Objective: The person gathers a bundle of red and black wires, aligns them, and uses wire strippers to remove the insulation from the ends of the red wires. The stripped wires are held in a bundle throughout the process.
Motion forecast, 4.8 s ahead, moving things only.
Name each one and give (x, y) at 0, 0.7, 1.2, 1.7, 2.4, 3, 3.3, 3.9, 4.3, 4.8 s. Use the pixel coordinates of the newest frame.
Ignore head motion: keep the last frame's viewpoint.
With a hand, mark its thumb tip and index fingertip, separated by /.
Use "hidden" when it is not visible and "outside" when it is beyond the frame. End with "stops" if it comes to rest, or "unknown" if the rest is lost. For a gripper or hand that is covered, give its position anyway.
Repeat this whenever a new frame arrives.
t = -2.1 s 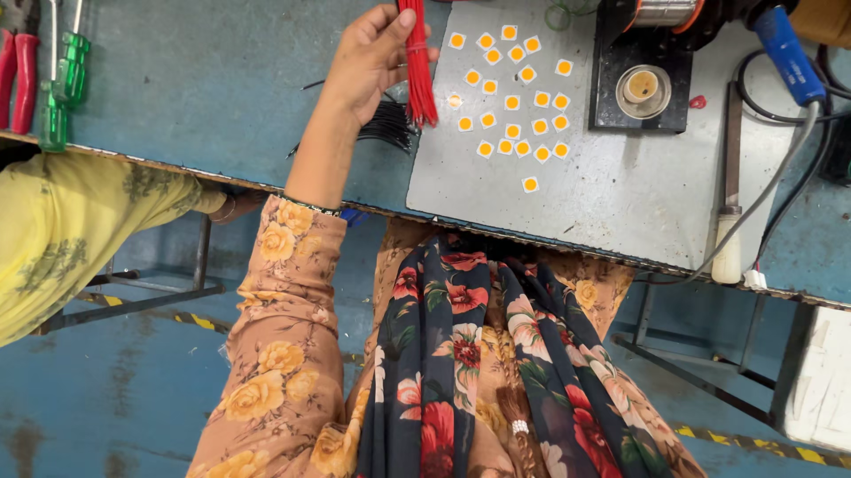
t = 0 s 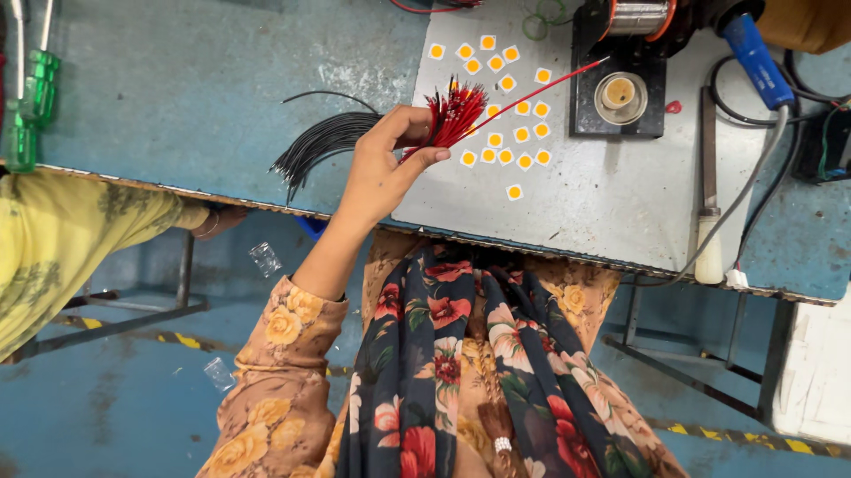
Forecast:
bundle of red wires: (443, 129) (443, 122) (440, 130) (501, 189) (531, 210) (532, 215) (531, 224) (535, 224) (531, 222) (525, 229)
small bunch of black wires: hidden hidden hidden (497, 167) (525, 182) (519, 194) (513, 209) (491, 209) (500, 211) (493, 206)
single long red wire: (539, 92) (537, 80) (538, 83) (576, 87) (616, 195) (615, 200) (614, 206) (624, 217) (611, 208) (605, 220)
left hand: (445, 156)/(429, 126) (443, 149)/(429, 125) (441, 155)/(431, 131) (506, 211)/(496, 184) (507, 211)/(501, 198) (505, 211)/(502, 200) (508, 225)/(505, 211) (504, 227)/(501, 212) (511, 233)/(510, 222) (507, 226)/(494, 221)

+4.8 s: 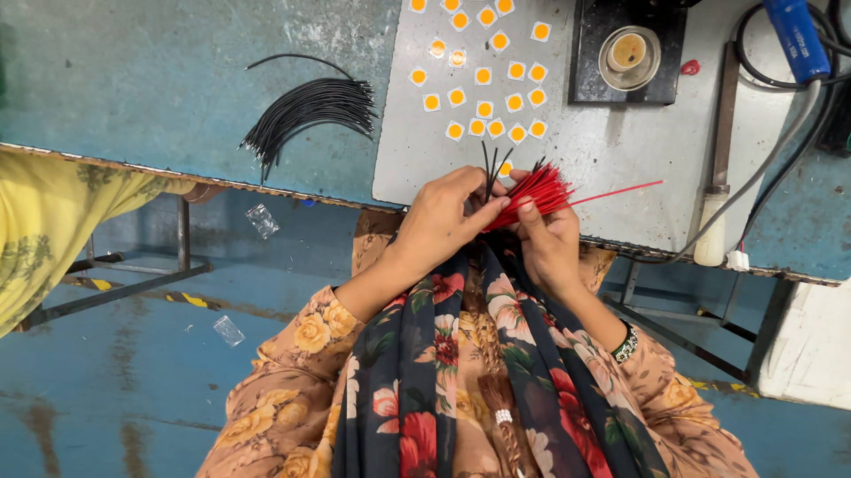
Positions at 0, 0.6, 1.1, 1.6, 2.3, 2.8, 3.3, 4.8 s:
bundle of red wires: (525, 203) (523, 201) (524, 201) (523, 204) (520, 205) (522, 208) (515, 208) (496, 208)
small bunch of black wires: (491, 179) (474, 180) (483, 184) (481, 182) (481, 182) (488, 196) (478, 190) (451, 171)
single long red wire: (614, 193) (612, 178) (610, 180) (612, 182) (608, 180) (603, 192) (612, 155) (597, 129)
left hand: (505, 202)/(491, 196) (491, 194)/(484, 188) (500, 197)/(495, 186) (494, 194)/(490, 186) (492, 195)/(487, 191) (500, 212)/(492, 199) (493, 196)/(500, 199) (487, 208)/(469, 179)
right hand: (528, 198)/(515, 174) (525, 192)/(517, 180) (522, 193)/(521, 186) (516, 193)/(519, 188) (523, 196)/(518, 190) (510, 201)/(503, 194) (521, 183)/(535, 153) (496, 226)/(487, 207)

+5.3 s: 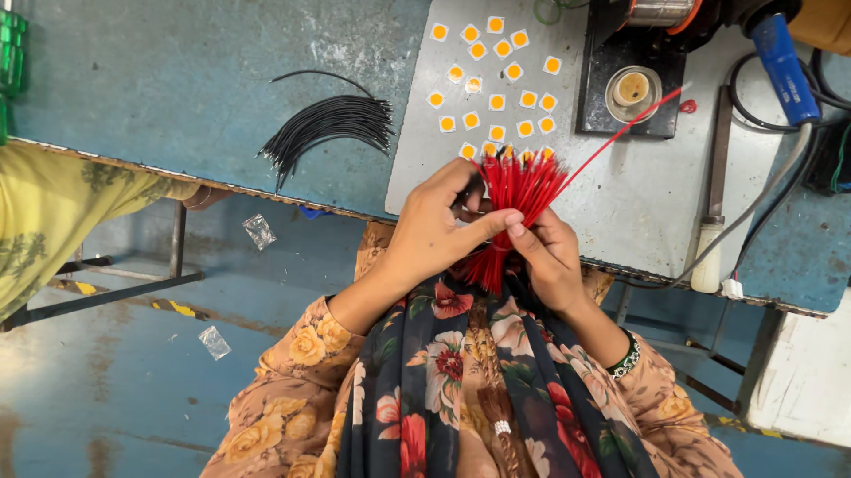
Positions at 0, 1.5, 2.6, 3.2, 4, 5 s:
bundle of red wires: (509, 216) (504, 191) (508, 207) (511, 203) (533, 201) (533, 223)
small bunch of black wires: (468, 199) (440, 131) (442, 162) (443, 159) (476, 165) (388, 143)
single long red wire: (614, 138) (525, 104) (558, 110) (568, 91) (582, 90) (619, 187)
red rubber band: (501, 247) (508, 216) hidden hidden hidden hidden
left hand: (508, 212)/(476, 201) (468, 119)/(469, 120) (475, 184)/(480, 172) (478, 173)/(480, 169) (498, 168)/(504, 163) (381, 116)/(390, 128)
right hand: (516, 226)/(504, 206) (519, 162)/(478, 165) (512, 205)/(509, 181) (517, 205)/(505, 173) (555, 158)/(523, 175) (508, 222)/(491, 220)

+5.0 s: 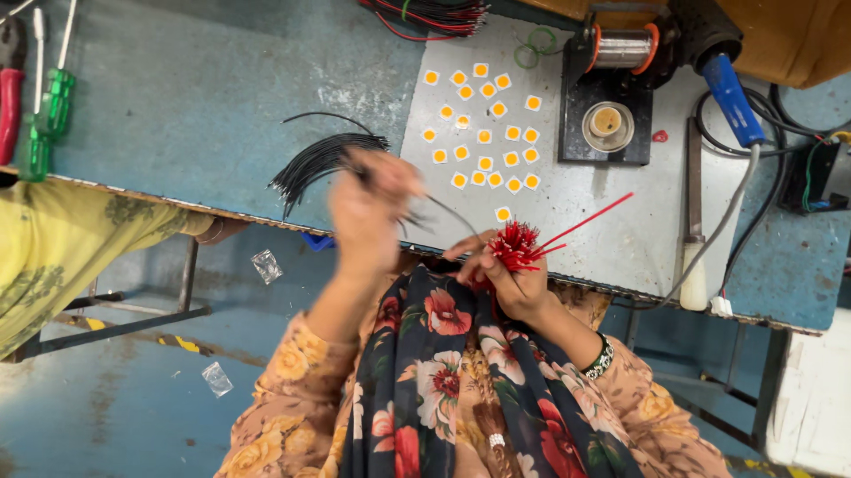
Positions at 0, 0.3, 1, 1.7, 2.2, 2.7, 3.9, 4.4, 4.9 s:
bundle of red wires: (512, 256) (553, 232) (567, 226) (567, 228) (561, 243) (550, 242) (524, 342) (494, 290) (460, 255)
small bunch of black wires: (379, 189) (347, 87) (375, 15) (384, 56) stops
red-handled wire cutters: hidden hidden outside outside outside outside (570, 383) (557, 354) (549, 284)
single long red wire: (585, 222) (642, 157) (637, 140) (637, 147) (628, 168) (607, 163) (544, 234) (481, 192) (441, 140)
red rubber band: hidden hidden (557, 244) hidden hidden hidden hidden hidden (467, 279)
left hand: (371, 165)/(379, 175) outside/(337, 10) (429, 33)/(425, 13) (427, 3)/outside outside (383, 46)/outside (489, 306)/(507, 282) (486, 247)/(517, 256) (444, 208)/(470, 212)
right hand: (489, 256)/(475, 255) (560, 210)/(542, 219) (569, 208)/(555, 211) (564, 213)/(557, 206) (548, 227)/(547, 211) (553, 226)/(559, 191) (561, 387)/(525, 336) (559, 367)/(536, 325) (526, 270)/(565, 224)

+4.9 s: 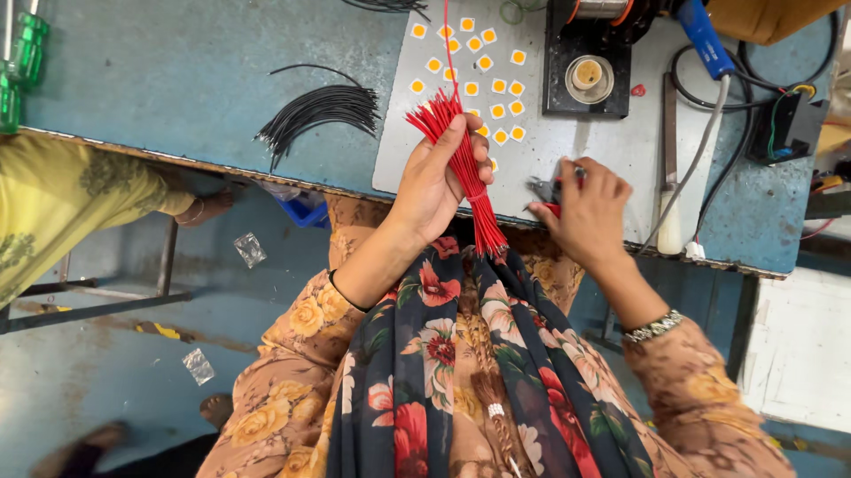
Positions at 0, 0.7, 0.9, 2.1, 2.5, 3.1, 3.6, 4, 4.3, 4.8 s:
bundle of red wires: (468, 173) (481, 174) (481, 165) (501, 139) (498, 137) (556, 124) (555, 109) (538, 116) (544, 122) (577, 140)
red-handled wire cutters: (556, 202) (588, 160) stops
single long red wire: (449, 46) (698, 138) hidden hidden hidden hidden hidden hidden hidden hidden
red rubber band: (476, 197) hidden hidden (500, 171) (500, 150) (548, 143) (537, 138) (523, 143) (534, 145) hidden
left hand: (453, 121)/(478, 128) (501, 168)/(510, 179) (498, 160)/(510, 167) (516, 96)/(514, 130) (510, 80)/(513, 104) (494, 127)/(493, 99) (516, 148)/(523, 123) (509, 140)/(506, 120) (513, 159)/(515, 139) (504, 236)/(491, 239)
right hand: (530, 198)/(568, 149) (825, 78)/(761, 74) (543, 197)/(557, 187) (514, 144)/(486, 167) (512, 116)/(477, 128) (572, 101)/(542, 134) (570, 107)/(531, 127) (551, 110)/(516, 111) (558, 109)/(530, 126) (607, 125)/(575, 144)

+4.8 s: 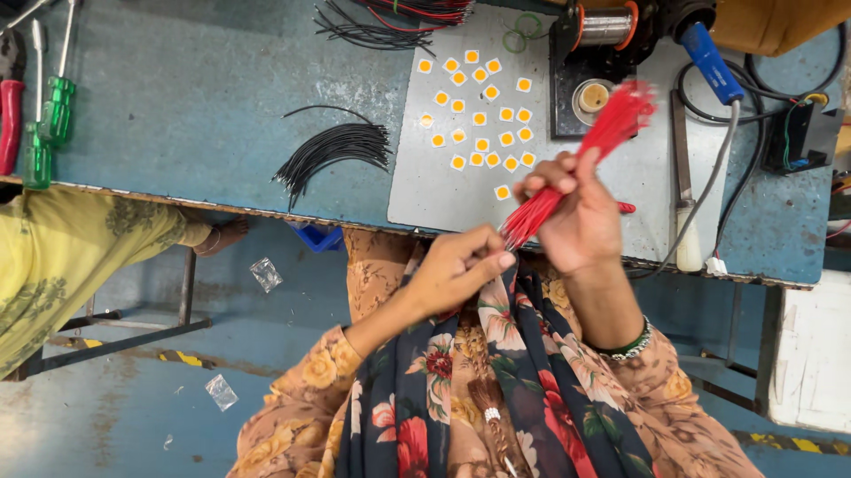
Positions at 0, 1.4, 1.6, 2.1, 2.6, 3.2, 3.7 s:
bundle of red wires: (574, 163) (583, 155) (574, 160) (553, 164) (660, 150) (688, 146) (523, 180)
red rubber band: hidden (539, 201) (539, 212) (532, 217) (517, 273) (436, 210) (490, 214)
left hand: (507, 259)/(495, 261) (470, 194)/(484, 174) (514, 211)/(527, 192) (512, 228)/(512, 204) (476, 292)/(479, 282) (431, 196)/(435, 196) (480, 215)/(477, 205)
right hand: (603, 148)/(572, 168) (612, 147)/(573, 173) (591, 153)/(554, 178) (574, 155)/(543, 183) (695, 111)/(653, 142) (739, 123)/(677, 166) (512, 173)/(487, 184)

